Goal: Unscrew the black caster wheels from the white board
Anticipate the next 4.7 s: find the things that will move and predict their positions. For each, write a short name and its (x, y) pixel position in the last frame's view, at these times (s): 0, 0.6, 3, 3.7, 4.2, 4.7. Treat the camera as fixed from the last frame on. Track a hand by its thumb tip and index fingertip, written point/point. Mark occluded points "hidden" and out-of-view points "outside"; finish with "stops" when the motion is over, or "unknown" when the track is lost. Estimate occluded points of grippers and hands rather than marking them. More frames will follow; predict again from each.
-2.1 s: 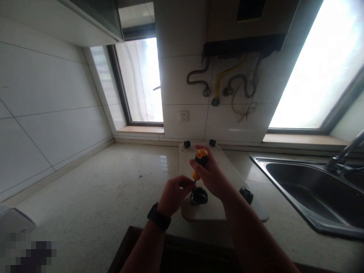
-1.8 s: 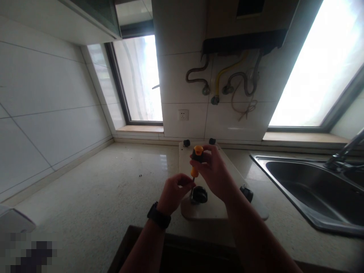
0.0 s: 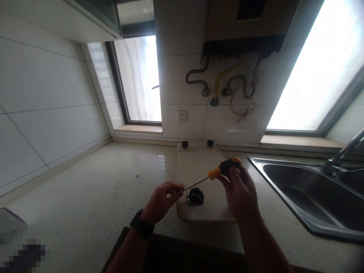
orange and black screwdriver: (216, 172) (216, 179) hidden (286, 241) (318, 270) (275, 232)
white board: (205, 176) (205, 176) (205, 176) (211, 181) (221, 190) (221, 198)
small screw: (183, 190) (148, 173) hidden hidden hidden hidden
left hand: (183, 193)/(185, 190) (147, 175)/(149, 174) (184, 188)/(183, 182) (191, 193)/(185, 182) (192, 199)/(187, 186) (200, 207)/(204, 191)
right hand: (233, 166)/(230, 163) (233, 174)/(231, 171) unknown

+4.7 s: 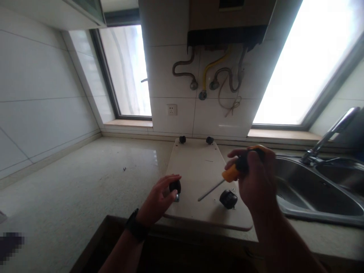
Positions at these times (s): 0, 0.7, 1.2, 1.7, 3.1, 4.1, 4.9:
orange and black screwdriver: (238, 210) (190, 168) (183, 170) (177, 169) (176, 174) (178, 168) (179, 168)
black caster wheel: (175, 188) (171, 187) (169, 190) (174, 196) stops
left hand: (175, 192)/(180, 178) (174, 192)/(174, 181) (177, 192)/(169, 184) (179, 182)/(183, 180) (183, 183)/(174, 187) (183, 180)/(177, 185) (185, 183)/(185, 182)

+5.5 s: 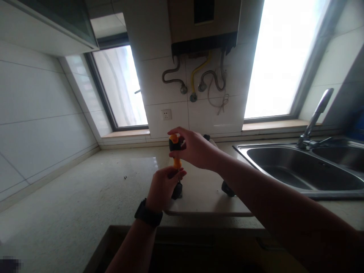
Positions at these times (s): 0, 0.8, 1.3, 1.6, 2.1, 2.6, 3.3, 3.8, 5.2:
orange and black screwdriver: (176, 157) (177, 156) (177, 155) (178, 156) (178, 156) (178, 155) (182, 157) (182, 156) (251, 167)
left hand: (186, 172)/(185, 172) (185, 172)/(182, 173) (186, 170)/(177, 174) (185, 172)/(186, 169) (187, 172)/(182, 173) (186, 171)/(182, 171) (191, 173)/(178, 175) (186, 174)/(187, 173) (183, 187)/(184, 189)
right hand: (170, 156)/(167, 136) (175, 154)/(171, 138) (171, 152)/(173, 138) (178, 153)/(171, 138) (175, 152)/(170, 135) (176, 152)/(170, 134) (171, 153)/(176, 138) (183, 148)/(176, 128) (272, 157)/(274, 154)

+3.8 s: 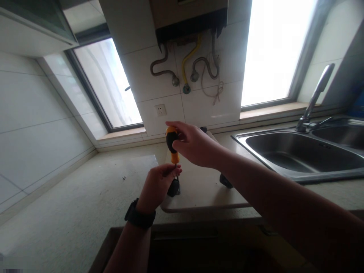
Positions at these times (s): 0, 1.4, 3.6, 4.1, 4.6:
orange and black screwdriver: (173, 152) (249, 157) hidden (260, 184) hidden
left hand: (181, 170)/(182, 169) (180, 184)/(181, 185) (122, 179)/(121, 177) (122, 178)/(121, 175) (135, 173)/(135, 170)
right hand: (172, 144)/(165, 123) (270, 144)/(273, 140) unknown

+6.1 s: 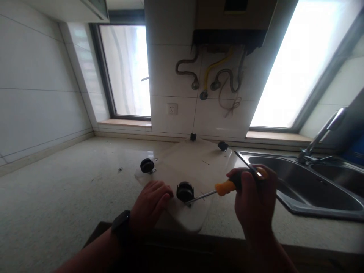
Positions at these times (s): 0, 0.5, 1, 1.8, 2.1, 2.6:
orange and black screwdriver: (227, 187) (212, 177) (189, 181) (172, 190) (173, 191) (177, 191)
left hand: (168, 195)/(172, 201) (169, 198)/(172, 201) (167, 204)/(170, 203) (169, 205)/(169, 204) stops
right hand: (243, 172)/(250, 170) (213, 160)/(220, 149) (181, 193)/(184, 168) (163, 204)/(171, 189) (166, 209)/(172, 192) (173, 206)/(172, 184)

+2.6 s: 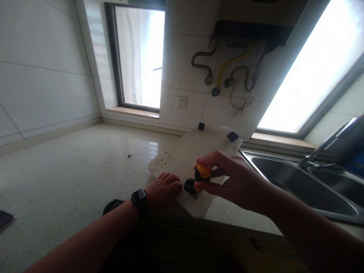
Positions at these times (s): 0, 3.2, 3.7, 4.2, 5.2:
orange and black screwdriver: (202, 174) (221, 172) (226, 164) (219, 160) (221, 158)
black caster wheel: hidden hidden (152, 171) (147, 162) (135, 141)
right hand: (198, 187)/(197, 168) (217, 183)/(217, 163) (222, 171)/(222, 152) (216, 168)/(216, 151) (215, 161)/(218, 147)

